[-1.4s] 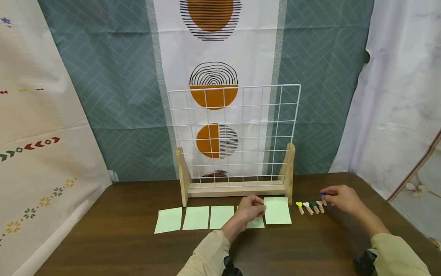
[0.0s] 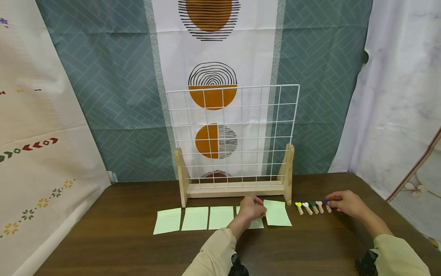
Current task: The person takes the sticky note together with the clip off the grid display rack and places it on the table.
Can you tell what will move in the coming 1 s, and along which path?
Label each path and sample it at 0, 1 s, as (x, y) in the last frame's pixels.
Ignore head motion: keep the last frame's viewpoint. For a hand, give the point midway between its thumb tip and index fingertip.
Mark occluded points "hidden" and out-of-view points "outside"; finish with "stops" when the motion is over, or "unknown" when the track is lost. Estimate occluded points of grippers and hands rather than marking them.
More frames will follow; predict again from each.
left hand: (264, 209) (246, 193)
right hand: (327, 202) (332, 192)

